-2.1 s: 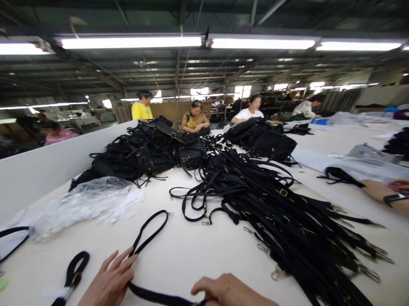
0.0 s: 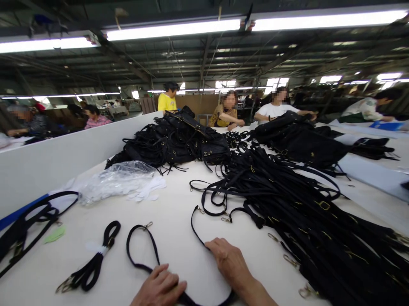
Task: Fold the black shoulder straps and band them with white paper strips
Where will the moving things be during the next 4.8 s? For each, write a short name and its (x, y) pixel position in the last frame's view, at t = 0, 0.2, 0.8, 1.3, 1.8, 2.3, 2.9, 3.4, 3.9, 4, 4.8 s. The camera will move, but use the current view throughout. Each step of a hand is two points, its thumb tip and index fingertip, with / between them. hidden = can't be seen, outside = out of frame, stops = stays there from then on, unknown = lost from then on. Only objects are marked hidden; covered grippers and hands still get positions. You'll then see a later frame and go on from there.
black shoulder strap: (189, 299) (171, 273) (178, 274) (167, 266) (163, 267) (161, 271) (171, 264) (168, 269) (183, 267) (182, 267) (173, 271)
left hand: (177, 289)/(186, 281) (190, 275)/(196, 275) (166, 254)/(181, 243) (149, 252)/(150, 257) (128, 264)/(134, 260) (120, 294)/(129, 261) (141, 256)/(145, 261) (135, 258)/(141, 245) (174, 269)/(180, 258) (167, 265)/(173, 252) (137, 267)/(144, 259)
right hand: (214, 250)/(204, 248) (193, 257)/(183, 255) (192, 280)/(182, 268) (195, 265)/(194, 268) (199, 262)/(197, 268) (198, 262)/(197, 269) (201, 269)/(201, 273) (205, 264)/(203, 266) (205, 264)/(202, 265) (205, 264)/(202, 266) (211, 266)/(207, 269)

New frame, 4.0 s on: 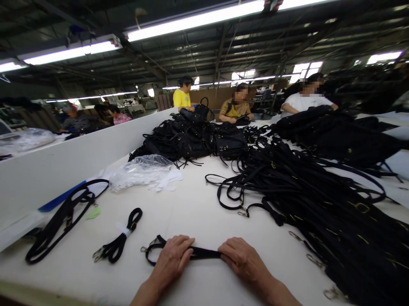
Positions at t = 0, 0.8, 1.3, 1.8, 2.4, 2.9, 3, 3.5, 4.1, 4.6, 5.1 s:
black shoulder strap: (201, 252) (193, 255) (193, 251) (192, 249) (208, 253) (211, 253) (210, 252) (210, 256) (189, 257) (189, 257) (188, 260)
left hand: (187, 249)/(193, 239) (161, 247)/(166, 242) (160, 241)/(165, 242) (159, 242)/(164, 244) (202, 252)/(205, 249) (203, 254)/(205, 249) (203, 254)/(205, 249) (200, 249)/(203, 248) (182, 247)/(188, 246) (181, 281)/(186, 248) (173, 266)/(186, 253)
right hand: (224, 254)/(220, 254) (230, 255)/(226, 258) (229, 253)/(226, 254) (232, 248)/(230, 251) (242, 241)/(237, 234) (223, 268)/(220, 247) (223, 256)/(222, 250) (223, 253)/(211, 251) (203, 264)/(207, 259) (201, 259)/(205, 258) (196, 263)/(195, 256)

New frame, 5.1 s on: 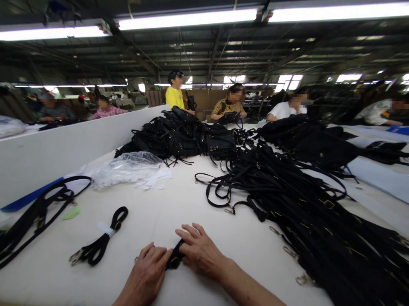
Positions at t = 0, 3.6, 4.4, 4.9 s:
black shoulder strap: (175, 257) hidden (198, 243) (210, 247)
white paper strip: hidden (200, 227) (211, 241) (215, 257)
right hand: (183, 259)/(182, 253) (197, 212)/(194, 205) (215, 240)/(212, 244) (209, 248)/(205, 250)

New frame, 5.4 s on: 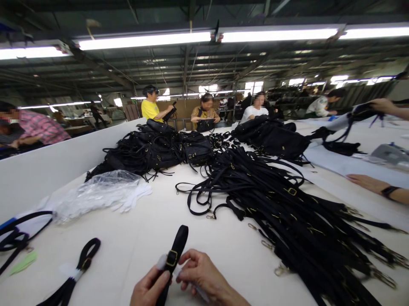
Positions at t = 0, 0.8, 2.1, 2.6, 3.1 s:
black shoulder strap: (173, 260) (167, 273) (165, 274) (165, 279) (164, 281)
white paper strip: (171, 267) (168, 279) (167, 277) (165, 280) (165, 282)
left hand: (167, 270)/(168, 264) (163, 283)/(164, 267) (162, 287)/(163, 267) (159, 290)/(161, 268) (159, 290)/(161, 278)
right hand: (179, 278)/(177, 265) (174, 289)/(161, 287) (167, 283)/(159, 253) (160, 281)/(158, 266) (167, 277)/(160, 274)

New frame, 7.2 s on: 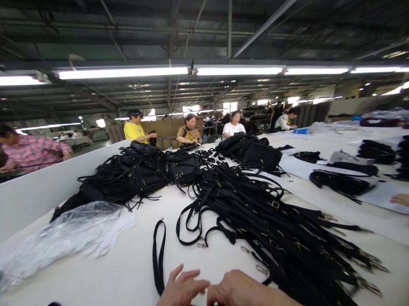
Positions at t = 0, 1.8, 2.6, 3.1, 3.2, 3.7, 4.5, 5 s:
black shoulder strap: (160, 268) outside outside outside outside outside outside outside
right hand: outside (224, 262)/(230, 268) outside outside outside outside outside outside

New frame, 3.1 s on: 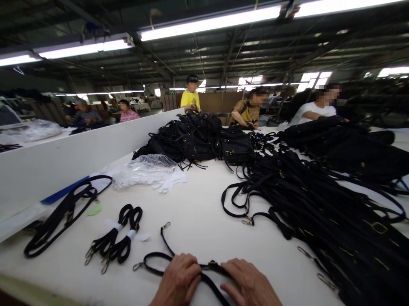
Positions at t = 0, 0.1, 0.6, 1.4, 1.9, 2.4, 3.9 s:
black shoulder strap: (201, 270) (203, 270) (198, 270) (199, 267) (205, 275) (196, 264) (170, 270)
left hand: (198, 275)/(202, 277) (196, 274)/(201, 273) (174, 266)/(183, 257) (178, 264)/(183, 255) (191, 263)/(196, 260) (185, 259)/(192, 255) (162, 283)/(169, 254)
right hand: (226, 283)/(219, 270) (222, 290)/(215, 265) (228, 271)/(222, 272) (230, 300)/(221, 267) (241, 274)/(222, 264) (212, 280)/(212, 286) (182, 267)/(185, 264)

